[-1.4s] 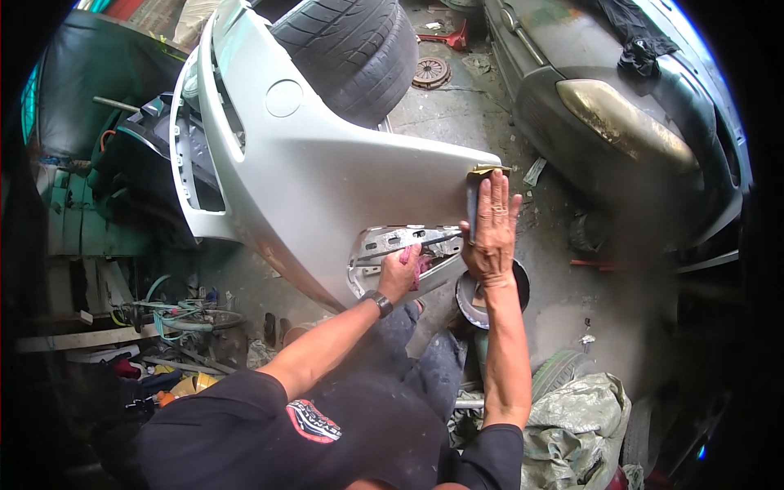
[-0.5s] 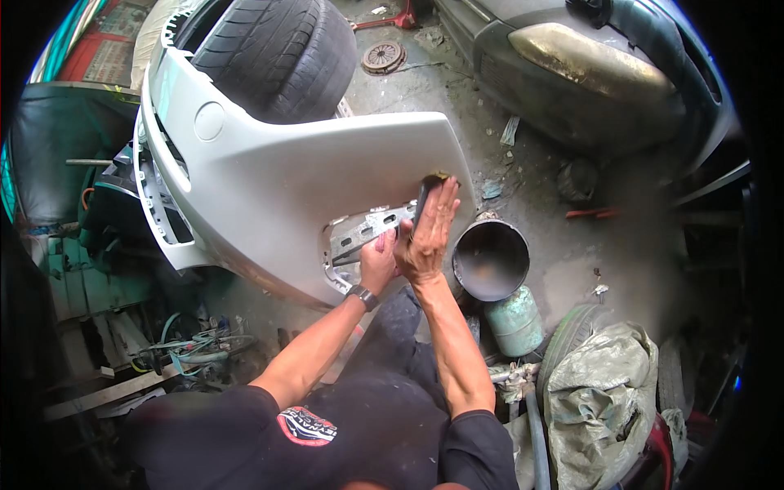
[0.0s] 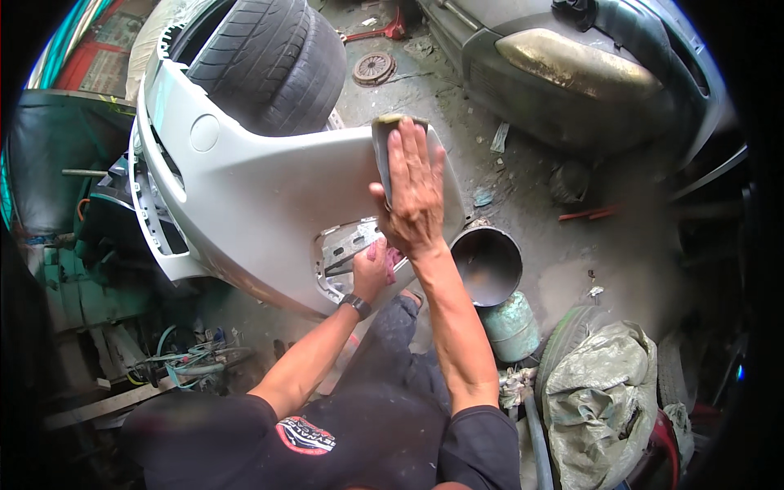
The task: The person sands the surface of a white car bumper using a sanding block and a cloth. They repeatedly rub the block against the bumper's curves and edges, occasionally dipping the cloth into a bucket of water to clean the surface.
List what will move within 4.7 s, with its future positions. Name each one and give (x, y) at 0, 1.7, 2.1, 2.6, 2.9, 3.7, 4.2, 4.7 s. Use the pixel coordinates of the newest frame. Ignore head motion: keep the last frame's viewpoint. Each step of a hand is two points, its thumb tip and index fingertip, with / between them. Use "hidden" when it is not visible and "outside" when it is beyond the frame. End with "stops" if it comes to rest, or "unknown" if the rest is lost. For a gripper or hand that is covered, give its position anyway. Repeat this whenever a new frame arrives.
yellow sanding block wrapped in dark sandpaper: (397, 154) (394, 165) (406, 166) (355, 163) (412, 169) (420, 159) (422, 180) (424, 180)
right hand: (379, 186)/(405, 138) (370, 202)/(396, 152) (369, 202)/(394, 148) (341, 205)/(365, 147) (382, 202)/(414, 154) (402, 195)/(429, 148) (390, 202)/(422, 156) unknown

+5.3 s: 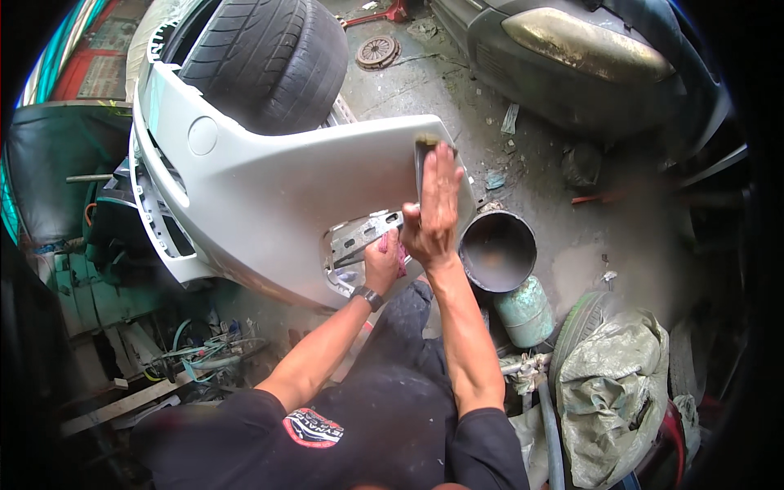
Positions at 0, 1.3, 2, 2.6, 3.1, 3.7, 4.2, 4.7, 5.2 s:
yellow sanding block wrapped in dark sandpaper: (431, 169) (431, 133) (432, 183) (368, 195) (433, 172) (330, 175) (424, 154) (320, 181) (348, 169)
pink cloth: (393, 250) (393, 251) (388, 250) (392, 249) (396, 247) (398, 247) (400, 247) (401, 257) (403, 267)
left hand: (393, 229)/(398, 248) (396, 228)/(398, 244) (399, 236)/(397, 247) (400, 231)/(398, 236) (398, 232)/(400, 249) (406, 236)/(402, 241) (401, 229)/(403, 246) (413, 235)/(403, 241) (400, 231)/(402, 248)
right hand: (407, 196)/(431, 144) (399, 152)/(424, 114) (391, 200)/(429, 162) (352, 221)/(386, 178) (391, 198)/(414, 157) (329, 209)/(331, 154) (393, 184)/(406, 137) (329, 209)/(320, 161) (347, 200)/(348, 151)

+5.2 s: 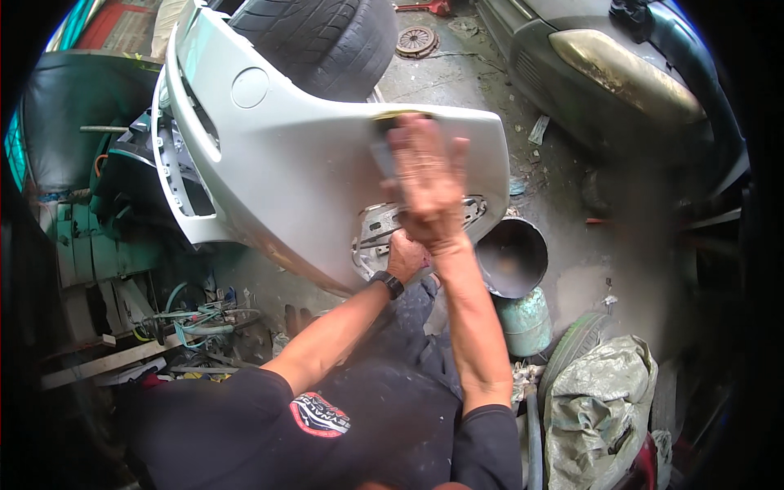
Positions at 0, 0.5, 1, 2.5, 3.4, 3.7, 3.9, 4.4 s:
yellow sanding block wrapped in dark sandpaper: (403, 149) (428, 153) (418, 204) (506, 211) (470, 129) (484, 146) (424, 132) (428, 143)
pink cloth: (424, 258) hidden hidden (419, 238) (415, 240) (421, 237) hidden hidden
left hand: (427, 222)/(426, 239) (435, 240)/(426, 227) (434, 229)/(427, 219) (423, 218)/(418, 230) (419, 220)/(417, 241) (421, 218)/(421, 239) (427, 219)/(418, 225) (425, 226)/(426, 242)
right hand: (395, 180)/(407, 131) (395, 182)/(436, 139) (381, 214)/(417, 177) (486, 209)/(508, 189) (437, 159)/(478, 117) (460, 160)/(500, 131) (389, 153)/(420, 108) (402, 166)/(429, 122)

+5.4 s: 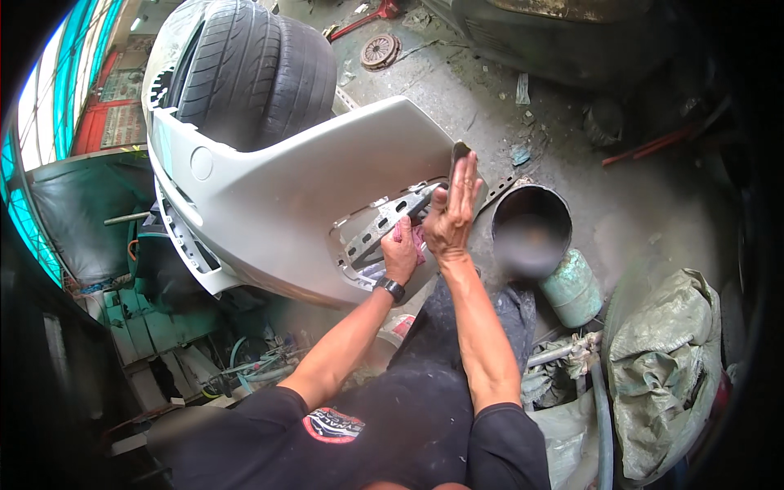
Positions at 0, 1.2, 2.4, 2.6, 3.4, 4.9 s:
yellow sanding block wrapped in dark sandpaper: (458, 170) (396, 197) (333, 174) (422, 163) (494, 201) hidden
pink cloth: (412, 240) hidden hidden (418, 238) (414, 240) (300, 322)
left hand: (406, 218)/(412, 238) (389, 203)/(412, 209) (412, 225)/(421, 238) (416, 220)/(420, 234) (404, 217)/(410, 240) (302, 310)/(299, 287)
right hand: (434, 179)/(455, 146) (394, 213)/(405, 178) (350, 208)/(350, 155) (388, 190)/(399, 138) (485, 205)/(495, 181) (525, 244)/(528, 246)

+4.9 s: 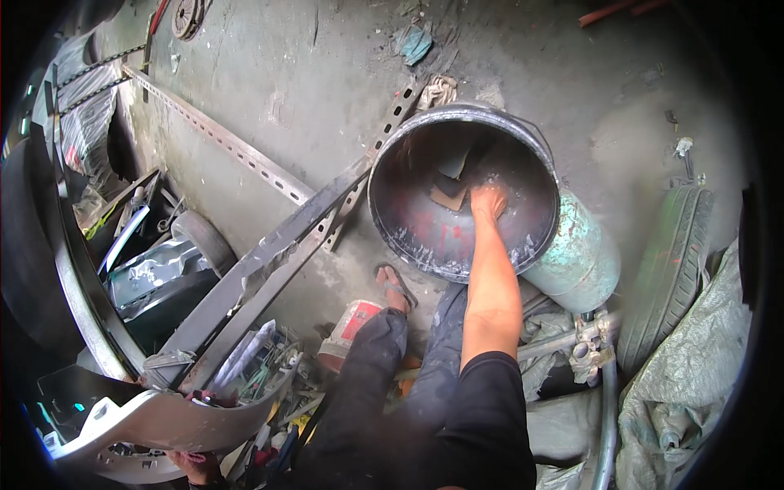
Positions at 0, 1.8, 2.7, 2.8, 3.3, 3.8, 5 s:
yellow sanding block wrapped in dark sandpaper: hidden (487, 180) (328, 345) (180, 420) (208, 418) (191, 398) (205, 416)
pink cloth: (194, 457) (201, 451) (197, 390) (196, 389) (196, 396) (192, 404) (188, 411)
left hand: (193, 435)/(173, 424) (200, 426)/(173, 412) (159, 380)/(181, 353) (157, 377)/(180, 355) (154, 378)/(184, 370) (175, 392)/(190, 383) (171, 399)/(187, 389)
right hand: (479, 185)/(486, 185) (456, 163)/(476, 181) (331, 374)/(365, 330) (202, 430)/(183, 429) (208, 421)/(183, 405) (197, 407)/(167, 386) (216, 410)/(172, 412)

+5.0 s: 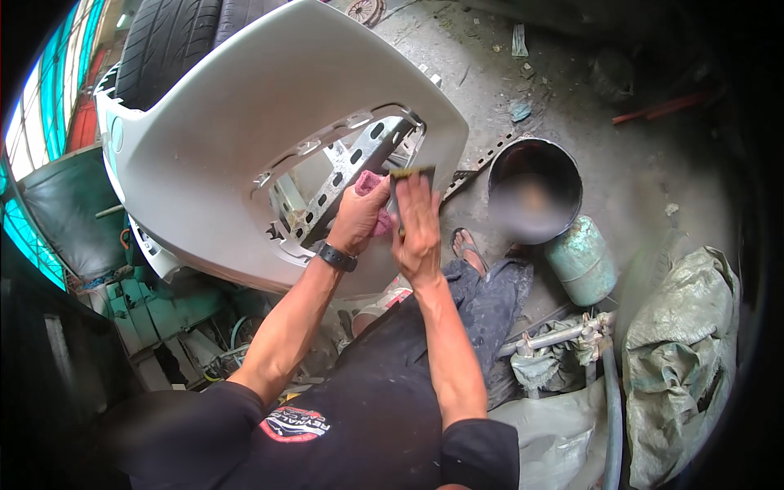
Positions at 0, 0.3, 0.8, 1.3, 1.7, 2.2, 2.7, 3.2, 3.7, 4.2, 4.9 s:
yellow sanding block wrapped in dark sandpaper: (412, 194) (422, 183) (464, 145) (420, 191) (420, 194) (458, 138) (433, 200) (509, 176) (409, 203) (464, 147) (436, 154)
right hand: (404, 206)/(406, 170) (414, 192)/(418, 159) (440, 166)/(452, 139) (419, 195)/(437, 166) (407, 204)/(424, 173) (446, 160)/(455, 134) (433, 204)/(439, 176) (501, 173)/(507, 166) (404, 211)/(411, 181) (442, 168)/(453, 138) (409, 188)/(423, 155)

